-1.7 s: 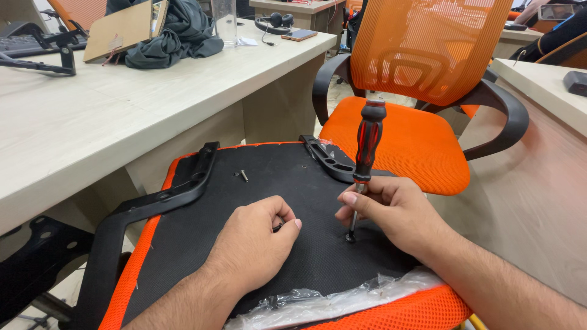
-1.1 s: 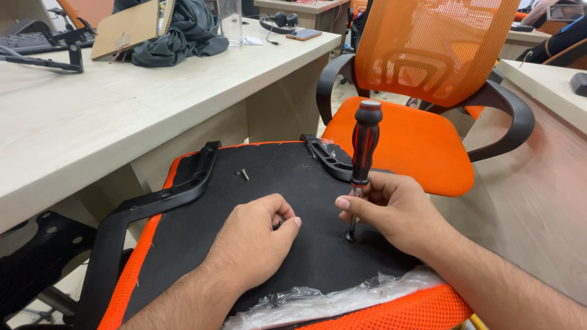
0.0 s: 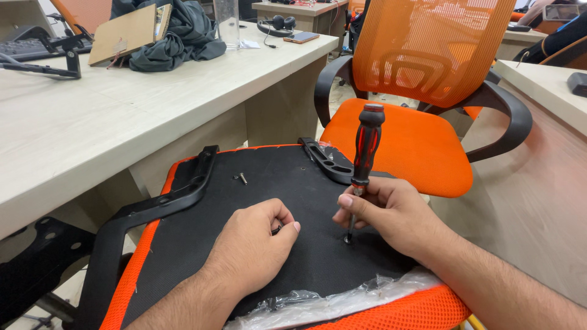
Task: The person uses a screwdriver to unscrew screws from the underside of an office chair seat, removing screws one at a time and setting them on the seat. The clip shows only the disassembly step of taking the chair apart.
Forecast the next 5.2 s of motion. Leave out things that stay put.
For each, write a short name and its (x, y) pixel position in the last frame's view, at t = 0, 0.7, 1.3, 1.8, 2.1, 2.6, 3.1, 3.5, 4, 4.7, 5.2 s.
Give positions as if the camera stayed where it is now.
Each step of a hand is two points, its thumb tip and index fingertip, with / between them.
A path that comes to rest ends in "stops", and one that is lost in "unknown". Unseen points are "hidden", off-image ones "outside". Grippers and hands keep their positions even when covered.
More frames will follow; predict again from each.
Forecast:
red and black screwdriver: (363, 161) (354, 162) (360, 160) (348, 156) (343, 154) (339, 156) (343, 158) (337, 161) (350, 162) stops
small bunch of dark screws: (276, 229) (275, 230) (296, 225) (325, 232) (317, 235) (314, 237) (318, 237) stops
left hand: (300, 225)/(290, 234) (299, 225)/(289, 234) (316, 236)/(301, 235) (344, 235)/(336, 240) (339, 242)/(336, 241) (335, 243)/(334, 245) (338, 244)/(340, 242) (336, 243)/(338, 243) (338, 246)/(339, 245) stops
right hand: (345, 199)/(343, 207) (341, 206)/(343, 213) (353, 201)/(349, 213) (342, 202)/(347, 214) (338, 201)/(336, 186) (337, 198)/(330, 194) (340, 199)/(336, 188) (337, 208)/(343, 206) (335, 206)/(341, 211) (337, 203)/(345, 210) (340, 200)/(342, 206)

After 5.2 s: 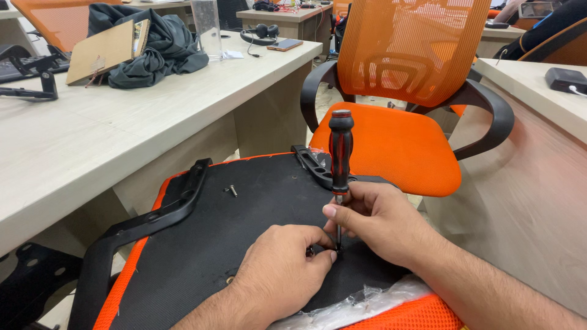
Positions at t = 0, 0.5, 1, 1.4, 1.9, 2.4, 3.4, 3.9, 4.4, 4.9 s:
red and black screwdriver: (340, 169) (342, 173) (347, 165) (345, 165) (342, 165) (344, 163) (350, 163) (342, 167) (352, 166) (352, 163)
small bunch of dark screws: (310, 251) (309, 250) (321, 242) (320, 245) (314, 246) (312, 244) (312, 244) (314, 237) (327, 225) (328, 225)
left hand: (330, 258)/(330, 260) (335, 255)/(331, 250) (341, 248)/(335, 245) (338, 249)/(335, 246) (333, 254)/(334, 251) (335, 252)/(331, 250) (332, 253)/(332, 250) (348, 232)/(343, 225) (355, 228)/(336, 240) (353, 223)/(339, 234)
right hand: (329, 211)/(331, 216) (330, 214)/(329, 202) (338, 188)/(332, 195) (339, 189)/(338, 183) (337, 193)/(337, 180) (339, 189)/(336, 184) (342, 184)/(336, 179) (343, 183)/(332, 178) (333, 195)/(327, 191) (331, 191)/(330, 186)

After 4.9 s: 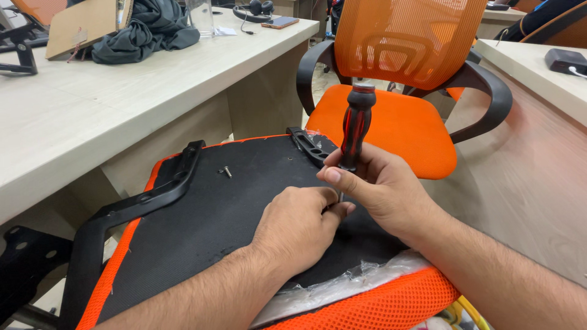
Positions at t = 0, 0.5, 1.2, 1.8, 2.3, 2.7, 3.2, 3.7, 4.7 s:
small bunch of dark screws: (326, 209) (325, 218) stops
left hand: (351, 207)/(336, 218) (344, 223)/(335, 224) (341, 231)/(332, 228) stops
right hand: (330, 173)/(328, 169) (341, 168)/(329, 162) (342, 165)/(331, 161) (338, 168)/(333, 163) (344, 168)/(335, 166) (339, 171)/(340, 162) (341, 169)/(341, 158) (345, 167)/(337, 161) (341, 167)/(329, 165)

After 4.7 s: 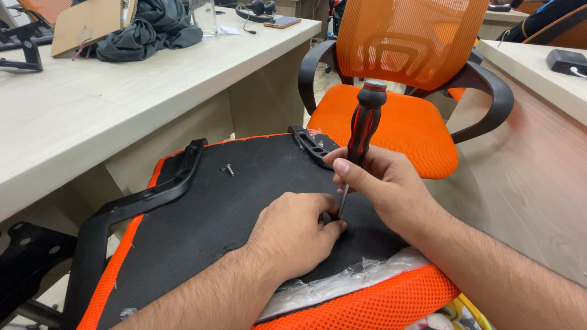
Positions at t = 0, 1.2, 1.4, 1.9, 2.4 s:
red and black screwdriver: (359, 143) (347, 146) (345, 147) (355, 147) (353, 144)
left hand: (339, 230)/(335, 226) (348, 210)/(339, 216) (352, 212)/(336, 216) (349, 208)/(340, 214) (347, 210)/(338, 216)

